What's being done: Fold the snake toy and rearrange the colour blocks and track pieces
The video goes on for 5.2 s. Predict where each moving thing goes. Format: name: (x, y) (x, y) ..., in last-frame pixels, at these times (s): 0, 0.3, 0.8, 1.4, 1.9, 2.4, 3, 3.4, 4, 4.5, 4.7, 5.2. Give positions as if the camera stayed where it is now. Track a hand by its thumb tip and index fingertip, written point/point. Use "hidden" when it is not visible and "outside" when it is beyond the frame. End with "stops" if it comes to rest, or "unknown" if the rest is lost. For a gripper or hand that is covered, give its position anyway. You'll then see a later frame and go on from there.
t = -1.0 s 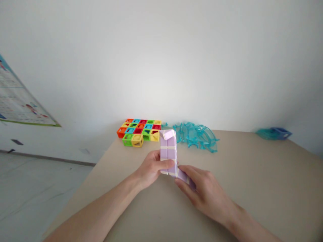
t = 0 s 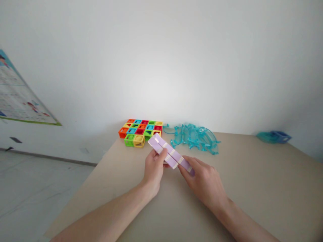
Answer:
purple and white snake toy: (171, 153) (174, 179) (182, 193) (181, 194) (190, 187) (189, 190) (193, 189) (192, 191) (190, 191) (193, 190) stops
left hand: (168, 148)/(167, 151) (172, 152)/(170, 151) (181, 165)/(181, 157) (181, 161)/(185, 161) (174, 158)/(181, 162) (174, 163)/(178, 166) (179, 162)/(178, 165) (178, 163)/(178, 162) (177, 166)/(179, 164) (177, 165)/(180, 165) (178, 167)/(181, 165) (181, 165)/(178, 165)
right hand: (182, 166)/(181, 161) (181, 165)/(182, 180) (176, 172)/(181, 191) (178, 167)/(184, 185) (186, 171)/(188, 188) (192, 182)/(195, 209) (181, 165)/(178, 180) (183, 165)/(177, 177) (182, 169)/(178, 185) (184, 170)/(180, 185) (184, 170)/(180, 187) (184, 165)/(180, 183)

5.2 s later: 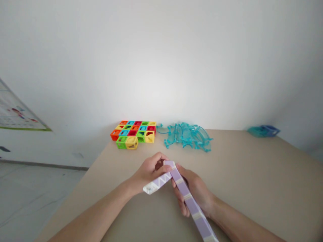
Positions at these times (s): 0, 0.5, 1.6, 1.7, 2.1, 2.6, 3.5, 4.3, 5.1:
purple and white snake toy: (184, 190) (184, 190) (178, 189) (178, 194) (181, 191) (178, 189) (181, 184) (175, 187) (181, 183)
left hand: (172, 165)/(170, 165) (168, 162)/(172, 163) (162, 180)/(167, 168) (159, 187)/(166, 174) (163, 166)/(169, 160) (168, 165)/(169, 156) (158, 152)/(159, 163) (155, 158)/(155, 165) (153, 155)/(158, 148)
right hand: (176, 165)/(171, 184) (181, 161)/(174, 182) (172, 172)/(172, 198) unknown

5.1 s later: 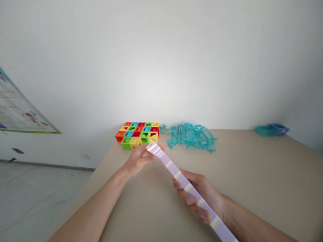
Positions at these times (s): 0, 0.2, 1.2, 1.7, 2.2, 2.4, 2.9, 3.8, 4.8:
purple and white snake toy: (185, 183) (184, 185) (181, 184) (177, 188) (173, 190) (173, 187) (165, 176) (205, 120) (203, 124)
left hand: (156, 155)/(161, 149) (157, 154)/(161, 152) (161, 149)/(161, 149) (159, 146)/(153, 154) (151, 143)/(147, 151) (151, 141)/(149, 149) (125, 130)/(125, 135) (141, 142)/(140, 141) (131, 141)/(125, 134)
right hand: (178, 171)/(177, 186) (177, 172)/(177, 188) (174, 173)/(174, 189) (174, 174)/(170, 192) (169, 176)/(166, 195) (173, 174)/(168, 191) (170, 189)/(177, 199) (222, 126)/(221, 121) (231, 140)/(249, 126)

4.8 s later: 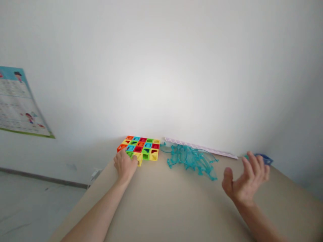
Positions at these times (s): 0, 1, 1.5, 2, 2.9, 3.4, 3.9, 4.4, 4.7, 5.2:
slab of multicoloured cube blocks: (139, 149) (127, 166) (131, 167) (131, 169) (157, 193) (159, 190) (163, 197) (163, 208) stops
red cube block: (143, 140) (131, 152) (134, 152) (136, 154) (159, 173) (160, 172) (169, 179) (162, 186) stops
red cube block: (155, 147) (150, 156) (152, 157) (153, 162) hidden hidden (193, 209) (193, 205) (193, 205) hidden
teal curved track piece: (166, 148) (166, 148) (162, 150) (169, 149) (172, 164) (163, 154) stops
left hand: (133, 155)/(127, 147) (149, 161)/(147, 152) (148, 166)/(147, 156) (146, 174)/(149, 160) (167, 167)/(169, 172) (156, 147)/(156, 150) (151, 170)/(154, 165) (147, 181)/(150, 178) (148, 181)/(151, 178) (148, 178)/(141, 186)
right hand: (226, 165)/(240, 154) (177, 173)/(167, 162) (164, 159)/(163, 150) (151, 184)/(162, 161) (178, 219)/(170, 186) (179, 222)/(170, 186) (191, 188)/(186, 187) (195, 185)/(192, 189) (194, 200)/(190, 200) (193, 241)/(179, 220)

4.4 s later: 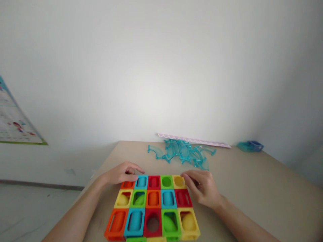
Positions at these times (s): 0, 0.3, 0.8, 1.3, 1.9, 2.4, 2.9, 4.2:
slab of multicoloured cube blocks: (153, 204) (154, 204) (153, 205) (153, 204) (152, 198) (153, 196) (154, 198) (154, 204)
red cube block: (154, 182) (154, 182) (154, 182) (153, 182) (154, 176) (154, 173) (155, 176) (152, 167)
red cube block: (183, 198) (183, 197) hidden hidden hidden (180, 190) stops
left hand: (139, 179)/(144, 176) (139, 179)/(144, 175) (140, 176)/(133, 184) (140, 176)/(129, 183) (140, 169)/(139, 173) (131, 158)/(134, 152) (153, 180)/(153, 173) (148, 162)/(150, 167)
right hand: (185, 179)/(183, 183) (183, 193)/(180, 193) (180, 233)/(168, 214) (179, 231)/(168, 213) (175, 222)/(167, 205) (189, 175)/(184, 169) (175, 188)/(169, 174) (179, 185)/(172, 176)

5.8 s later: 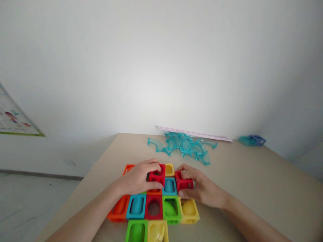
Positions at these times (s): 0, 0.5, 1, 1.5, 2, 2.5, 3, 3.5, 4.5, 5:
slab of multicoloured cube blocks: (154, 197) (154, 197) (154, 197) (154, 197) (154, 196) (152, 194) (162, 196) (164, 193) (158, 192) (157, 191)
red cube block: (157, 175) (156, 175) (153, 175) (155, 180) (158, 182) (158, 182) (158, 183) (158, 181) (154, 178) (148, 177)
red cube block: (184, 182) (182, 164) (158, 164) (155, 168) (158, 168) stops
left hand: (164, 186)/(159, 178) (161, 189)/(160, 165) (161, 189)/(162, 165) (162, 186)/(164, 166) (162, 187)/(163, 171) (162, 187)/(162, 176) (163, 189)/(162, 177) (162, 189)/(161, 176) (159, 182)/(157, 173) (152, 182)/(153, 173)
right hand: (179, 192)/(185, 191) (182, 166)/(187, 171) (162, 176)/(159, 161) (162, 182)/(160, 152) (173, 206)/(176, 168) (184, 211)/(171, 163) (186, 185)/(178, 159) (183, 177)/(172, 162) (179, 227)/(178, 207) (207, 241)/(191, 209)

